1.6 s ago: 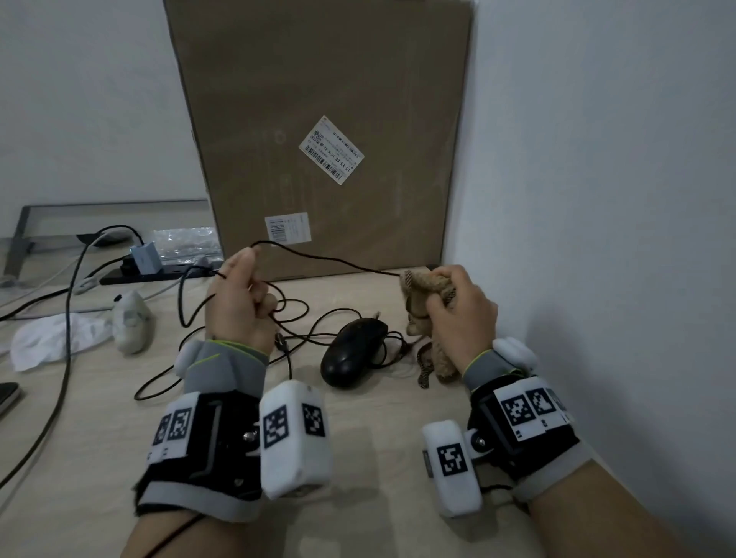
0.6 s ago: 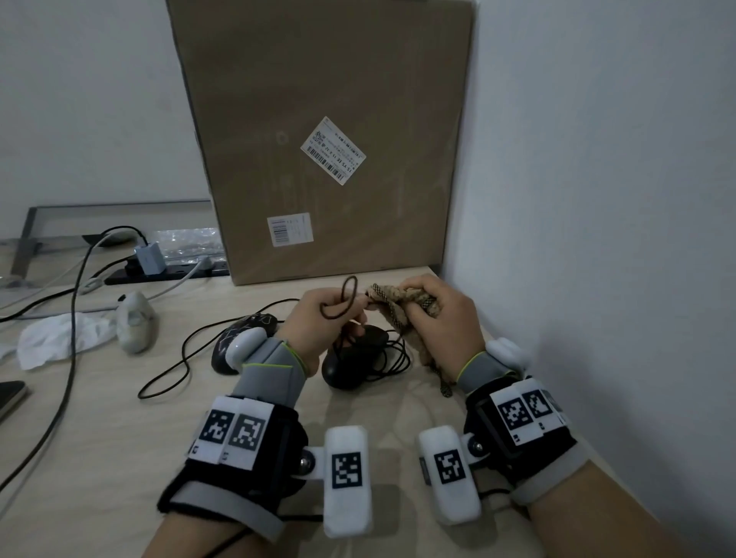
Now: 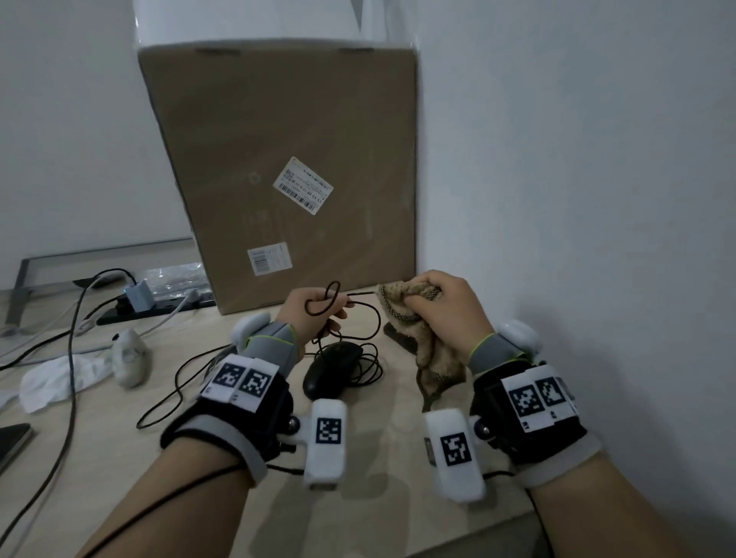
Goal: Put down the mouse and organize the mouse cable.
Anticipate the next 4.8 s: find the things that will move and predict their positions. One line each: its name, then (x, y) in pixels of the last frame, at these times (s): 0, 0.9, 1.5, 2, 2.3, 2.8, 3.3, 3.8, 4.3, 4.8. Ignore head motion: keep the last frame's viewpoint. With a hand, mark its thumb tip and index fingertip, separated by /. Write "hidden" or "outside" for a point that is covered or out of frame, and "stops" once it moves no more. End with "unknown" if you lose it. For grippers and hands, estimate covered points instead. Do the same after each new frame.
tan knitted cloth: (419, 330) (518, 359) (442, 332) (381, 320) (367, 335) (380, 349) (373, 351) (356, 365) (360, 367) (365, 362)
black USB mouse cable: (354, 296) (460, 327) (396, 370) (329, 322) (320, 341) (323, 328) (325, 324) stops
left hand: (343, 294)/(352, 306) (384, 296)/(381, 294) (415, 281)/(417, 315) (308, 332)/(317, 325) (311, 338)/(313, 358) (310, 339)/(319, 345) (316, 332)/(328, 335) stops
right hand: (407, 299)/(404, 291) (524, 325)/(518, 323) (424, 286)/(423, 282) (388, 267)/(374, 276) (369, 283)/(356, 287) (386, 285)/(385, 291) (361, 306)/(364, 301) (337, 333)/(325, 311) (355, 333)/(330, 312) (361, 320)/(344, 295)

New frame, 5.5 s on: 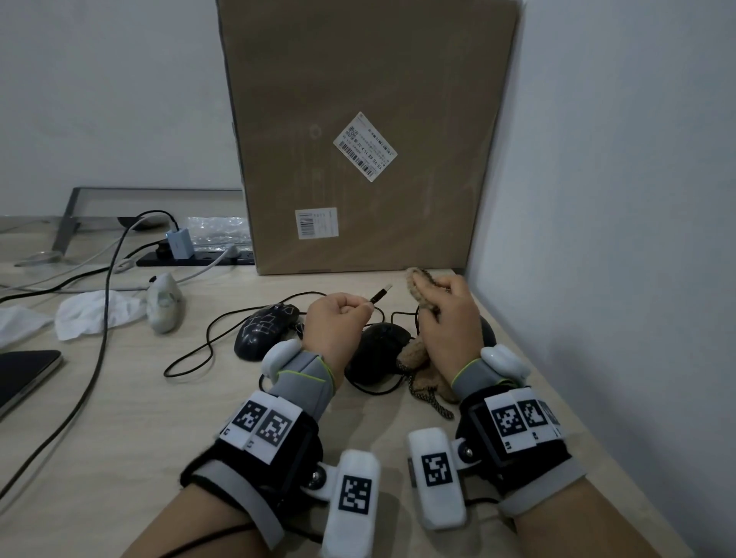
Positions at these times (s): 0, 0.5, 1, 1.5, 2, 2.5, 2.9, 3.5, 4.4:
tan knitted cloth: (419, 351) (426, 356) (421, 348) (399, 343) (410, 346) (413, 344) (402, 346) (405, 346) (400, 326)
black USB mouse cable: (377, 297) (395, 306) (397, 306) (376, 389) (394, 303) (386, 301) (372, 304) (380, 299) (361, 316)
left hand: (367, 303)/(373, 308) (384, 306)/(385, 309) (385, 311)/(399, 321) (367, 300)/(377, 303) (380, 302)/(387, 301) (373, 300)/(390, 312) (364, 303)/(373, 315) (376, 301)/(389, 310) (349, 324)/(362, 333)
right hand: (426, 302)/(412, 270) (416, 287)/(413, 305) (415, 290)/(411, 287) (397, 316)/(372, 283) (408, 301)/(399, 282) (410, 295)/(401, 270) (403, 317)/(374, 287) (403, 308)/(382, 278) (410, 341)/(391, 321)

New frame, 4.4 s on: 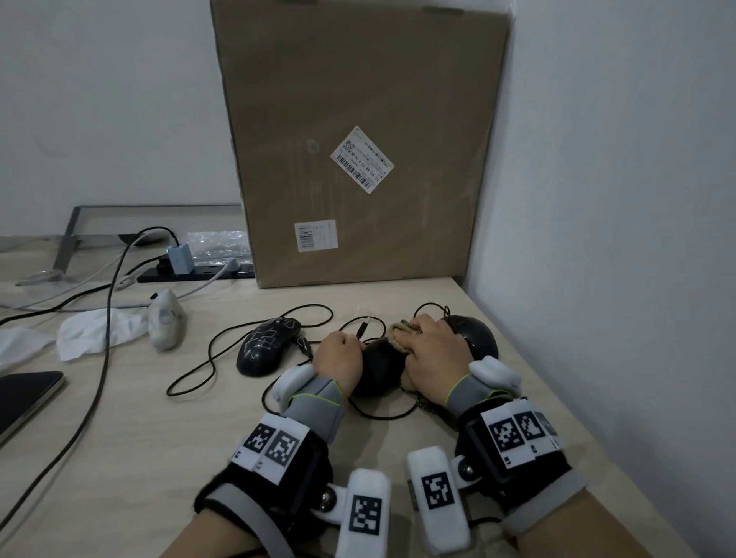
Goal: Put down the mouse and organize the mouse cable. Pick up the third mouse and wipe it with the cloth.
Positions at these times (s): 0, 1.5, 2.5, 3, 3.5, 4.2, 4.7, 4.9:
tan knitted cloth: (401, 337) (385, 336) (373, 339) (368, 355) (363, 368) (363, 369) (370, 378) (371, 374)
black mouse with white crackle pattern: (267, 345) (263, 330) (310, 299) (336, 326) (310, 303) (324, 307) (328, 315) (340, 320)
black USB mouse cable: (362, 329) (427, 312) stops
left hand: (351, 336)/(363, 345) (276, 313)/(259, 301) (312, 297)/(320, 314) (341, 320)/(346, 331) (313, 299)/(332, 306) (309, 299)/(333, 300) (323, 316)/(334, 307) (332, 323)/(341, 307)
right hand: (412, 353)/(392, 332) (398, 293)/(385, 275) (379, 303)/(371, 283) (363, 307)/(355, 275) (349, 319)/(327, 301) (351, 311)/(347, 286) (364, 314)/(351, 289) (377, 310)/(365, 280)

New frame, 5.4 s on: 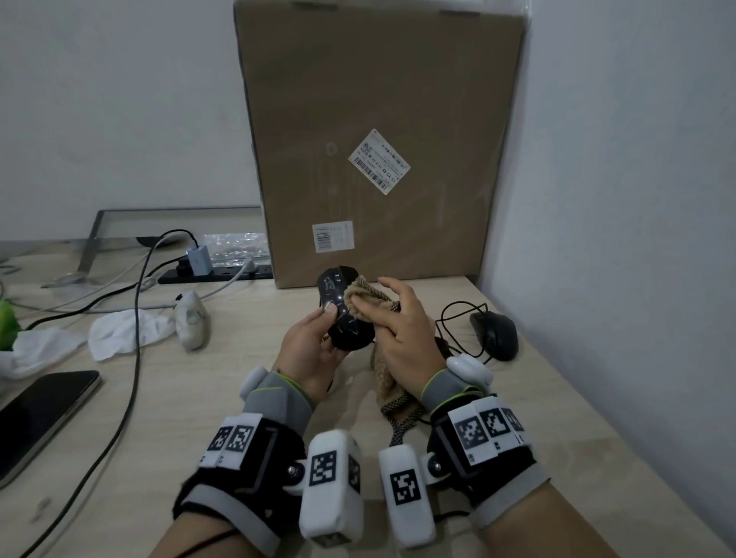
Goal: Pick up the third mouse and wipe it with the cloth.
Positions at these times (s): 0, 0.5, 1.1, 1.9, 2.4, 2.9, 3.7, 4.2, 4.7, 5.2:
tan knitted cloth: (386, 366) (365, 301) (355, 306) (361, 305) (388, 358) (358, 309) (364, 304) (373, 296) (397, 357) (391, 371)
black mouse with white crackle pattern: (344, 307) (329, 305) (321, 307) (324, 302) (359, 309) (347, 307) (345, 304) (349, 313) (365, 330) (356, 330)
left hand: (335, 305)/(352, 302) (325, 301)/(343, 304) (323, 300)/(341, 301) (318, 294)/(344, 296) (342, 302)/(372, 301) (339, 302)/(369, 299) (339, 299)/(354, 294) (336, 303)/(360, 302) (352, 320)/(377, 325) (345, 315)/(375, 320)
right hand: (377, 321)/(349, 294) (372, 327)/(340, 298) (367, 328)/(334, 311) (372, 322)/(343, 304) (393, 317)/(369, 280) (368, 326)/(335, 315) (366, 315)/(341, 297) (384, 318)/(351, 294) (415, 312)/(406, 262) (400, 321)/(370, 285)

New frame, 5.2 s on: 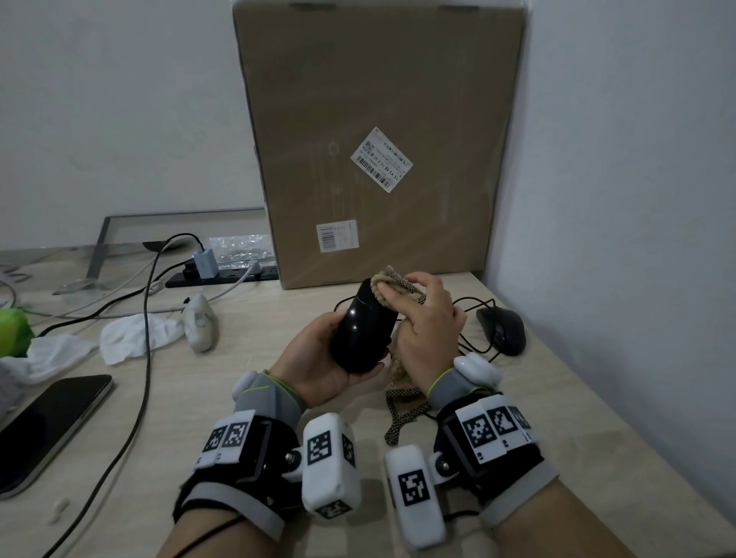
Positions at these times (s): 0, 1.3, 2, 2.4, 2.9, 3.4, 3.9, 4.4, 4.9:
right hand: (407, 318)/(376, 284) (417, 318)/(391, 276) (408, 319)/(374, 287) (408, 318)/(376, 288) (413, 315)/(383, 285) (420, 317)/(394, 280) (420, 317)/(393, 279) (412, 317)/(383, 285) (415, 318)/(386, 284)

